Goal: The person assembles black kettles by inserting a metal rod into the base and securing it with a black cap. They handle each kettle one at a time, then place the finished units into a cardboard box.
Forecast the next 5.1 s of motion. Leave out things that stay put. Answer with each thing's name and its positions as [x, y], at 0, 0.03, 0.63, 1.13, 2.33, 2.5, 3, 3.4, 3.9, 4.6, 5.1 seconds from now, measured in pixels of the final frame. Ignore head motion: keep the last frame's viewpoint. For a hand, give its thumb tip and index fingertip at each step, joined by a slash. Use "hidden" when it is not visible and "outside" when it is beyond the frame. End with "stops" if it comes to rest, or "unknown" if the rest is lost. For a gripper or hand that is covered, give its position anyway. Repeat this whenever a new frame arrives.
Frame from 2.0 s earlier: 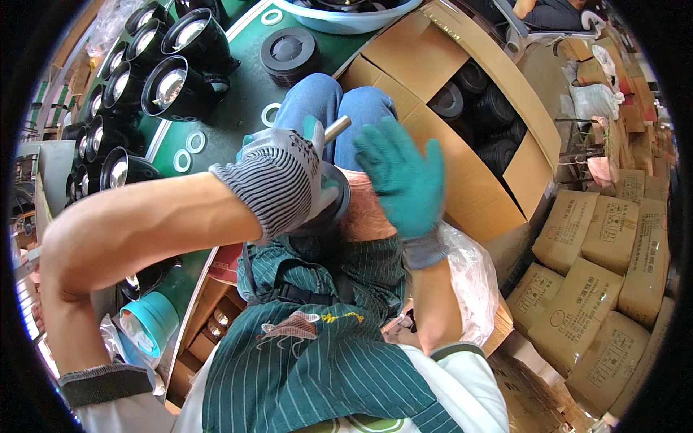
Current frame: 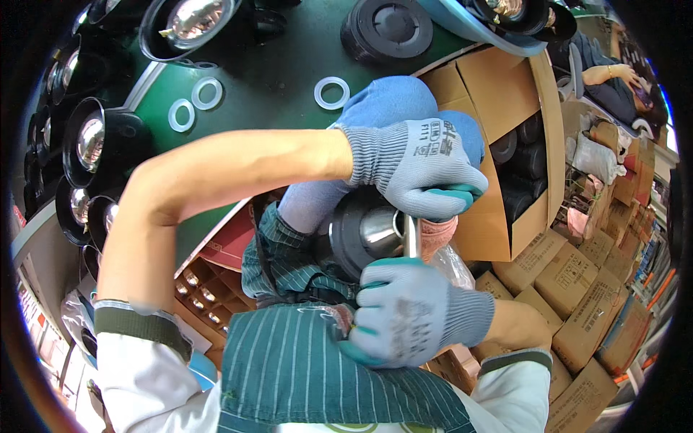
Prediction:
metal T-handle wrench: [410, 236] [413, 236] [252, 111] [239, 134] stops
black kettle: [341, 240] [341, 240] [359, 236] [407, 119] outside stops
black kettle: hidden hidden outside outside outside outside hidden [353, 91] [266, 181] [261, 163] [294, 214]
round black base cap: [365, 233] [367, 231] [375, 239] [534, 103] hidden hidden hidden hidden hidden hidden hidden
round black base cap: [392, 24] [392, 24] [392, 24] [392, 24] [392, 24] [392, 24] [392, 24] [392, 24] [392, 24] [341, 127] [404, 259]
left hand: [462, 214]/[451, 196] [464, 214]/[446, 195] [260, 132]/[234, 105] [312, 246]/[296, 151] unknown
right hand: [357, 344]/[381, 331] [360, 344]/[384, 329] [366, 291]/[391, 245] [520, 160]/[490, 106] [441, 139]/[416, 124] [446, 130]/[418, 113] [393, 65]/outside [403, 267]/[478, 227] [343, 267]/[359, 210] [333, 224]/[340, 71] [381, 329]/[410, 258]

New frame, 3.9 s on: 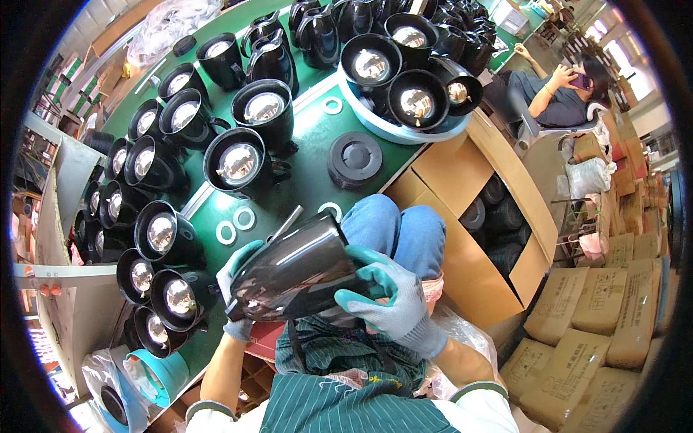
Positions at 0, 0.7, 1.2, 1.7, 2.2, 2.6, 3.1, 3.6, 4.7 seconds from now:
black kettle: [295, 271] [289, 273] [312, 286] [338, 268] [335, 282] [355, 269] [367, 276] [355, 270] [395, 308]
round black base cap: [355, 156] [330, 225] [375, 287] [414, 259] [415, 288] [440, 264] [455, 275] [435, 271] [415, 303]
left hand: [261, 266]/[262, 247] [295, 291]/[294, 274] [319, 303]/[334, 263] [286, 257]/[290, 243] [304, 261]/[306, 241] [311, 257]/[316, 241] [323, 259]/[327, 239] [302, 259]/[310, 239] [311, 280]/[307, 252]
right hand: [342, 302]/[350, 272] [334, 278]/[325, 196] [380, 352]/[368, 274] [428, 267]/[416, 219] [386, 342]/[401, 275] [416, 296]/[417, 224] [423, 275]/[424, 231] [418, 316]/[431, 225] [415, 334]/[412, 271]

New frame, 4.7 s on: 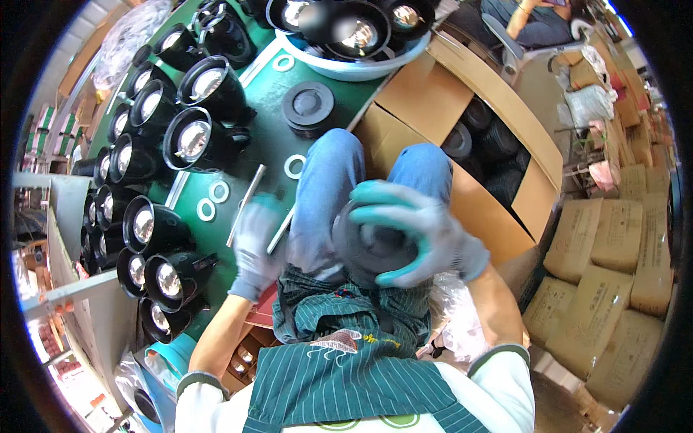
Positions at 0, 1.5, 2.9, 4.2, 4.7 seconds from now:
metal T-handle wrench: [246, 206] [377, 230] [339, 194] [337, 223] [337, 191]
black kettle: [368, 251] [349, 272] stops
round black base cap: [378, 240] [359, 249] [361, 247] [329, 238] [328, 239]
left hand: [286, 237]/[272, 209] [430, 180]/[435, 172] [358, 239]/[308, 201] [380, 208]/[380, 191] [311, 166]/[315, 144]
right hand: [388, 279]/[364, 203] [359, 349]/[378, 328] [374, 160]/[332, 171] [350, 332]/[350, 313] [357, 302]/[377, 219]

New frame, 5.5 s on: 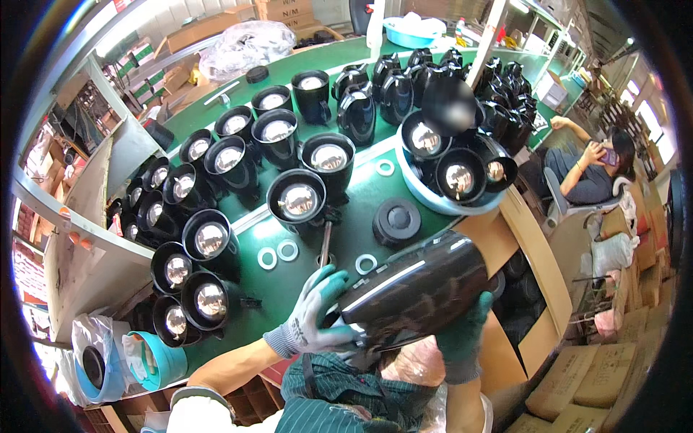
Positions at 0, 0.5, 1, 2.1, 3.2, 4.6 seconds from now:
black kettle: [412, 290] [314, 80] [325, 85] [327, 114] stops
black kettle: [312, 95] hidden hidden [328, 80] [365, 325] [339, 325]
round black base cap: [398, 219] [398, 219] [398, 219] [398, 219] [398, 219] [392, 334]
left hand: [349, 328]/[340, 278] [299, 96]/[308, 70] [287, 80]/[298, 68] [316, 74]/[316, 67] [270, 307]/[273, 288] [335, 343]/[352, 304]
right hand: [486, 298]/[462, 271] [457, 272]/[426, 262] [458, 284]/[431, 279] [448, 297]/[429, 292] [390, 382]/[405, 363] [376, 393]/[378, 342]

